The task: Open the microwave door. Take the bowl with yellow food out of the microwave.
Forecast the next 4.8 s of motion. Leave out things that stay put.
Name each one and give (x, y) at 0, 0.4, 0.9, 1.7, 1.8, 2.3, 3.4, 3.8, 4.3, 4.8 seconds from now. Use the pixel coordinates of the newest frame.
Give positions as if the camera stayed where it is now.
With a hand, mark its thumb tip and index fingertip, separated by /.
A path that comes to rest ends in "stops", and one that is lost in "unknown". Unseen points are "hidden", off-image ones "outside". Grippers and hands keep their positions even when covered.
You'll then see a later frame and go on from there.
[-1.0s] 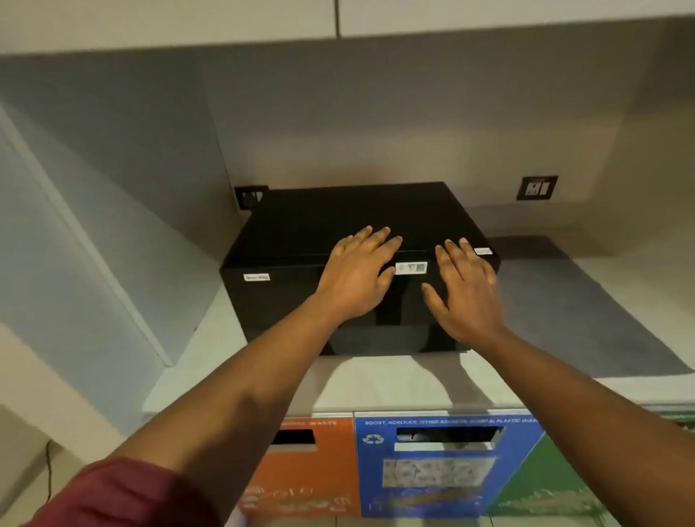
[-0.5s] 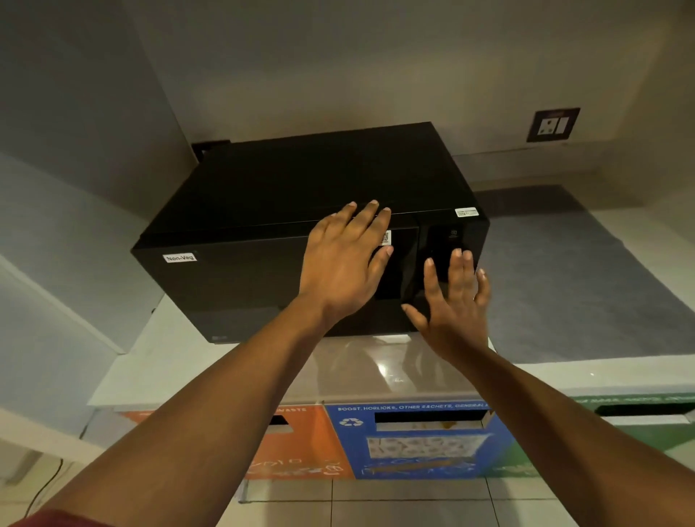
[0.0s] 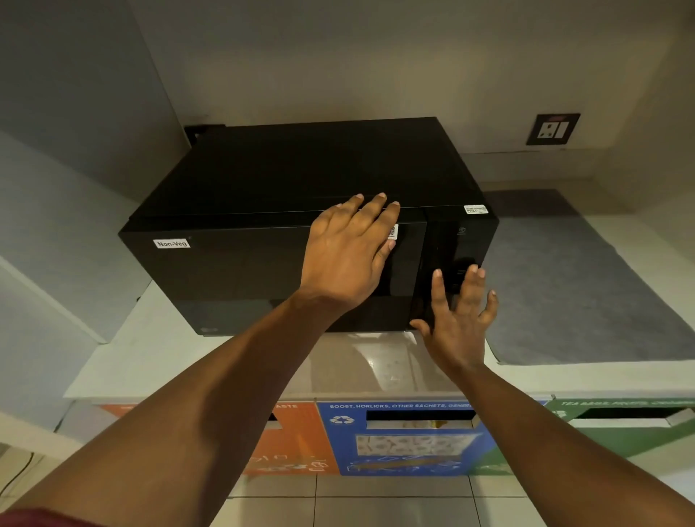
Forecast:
black microwave door: (285, 280) (285, 280) (288, 285) (267, 361) (256, 379) (133, 422) (140, 339) stops
left hand: (386, 237)/(385, 200) (384, 239)/(385, 203) (387, 250)/(388, 213) (279, 303)/(284, 247) (240, 317)/(234, 249) (138, 325)/(107, 265) (177, 300)/(181, 273) (253, 270)/(246, 256) (272, 246)/(284, 242) (270, 245)/(283, 241)
right hand: (415, 315)/(445, 267) (408, 317)/(456, 270) (411, 318)/(453, 270) (383, 260)/(396, 205) (372, 260)/(390, 201) (347, 272)/(368, 203) (302, 288)/(322, 248) (335, 250)/(331, 242) (326, 236)/(318, 252) (321, 240)/(311, 246)

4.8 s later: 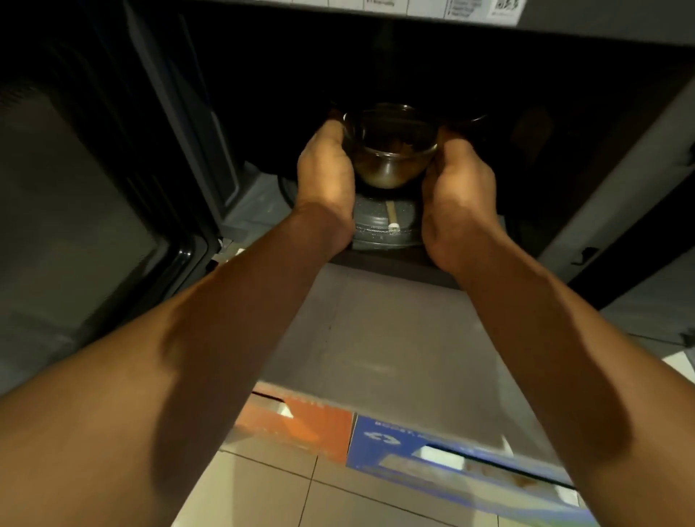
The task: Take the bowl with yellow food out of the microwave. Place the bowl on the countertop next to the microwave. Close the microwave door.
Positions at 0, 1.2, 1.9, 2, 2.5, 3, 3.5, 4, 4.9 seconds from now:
black microwave door: (71, 228) (71, 228) (71, 228) (71, 228) (71, 228) (71, 228) (71, 228) (101, 361) (366, 210)
glass bowl with yellow food: (390, 148) outside outside outside outside stops
left hand: (339, 129)/(363, 127) outside outside outside outside outside outside outside outside
right hand: (433, 137)/(413, 146) outside outside outside outside unknown

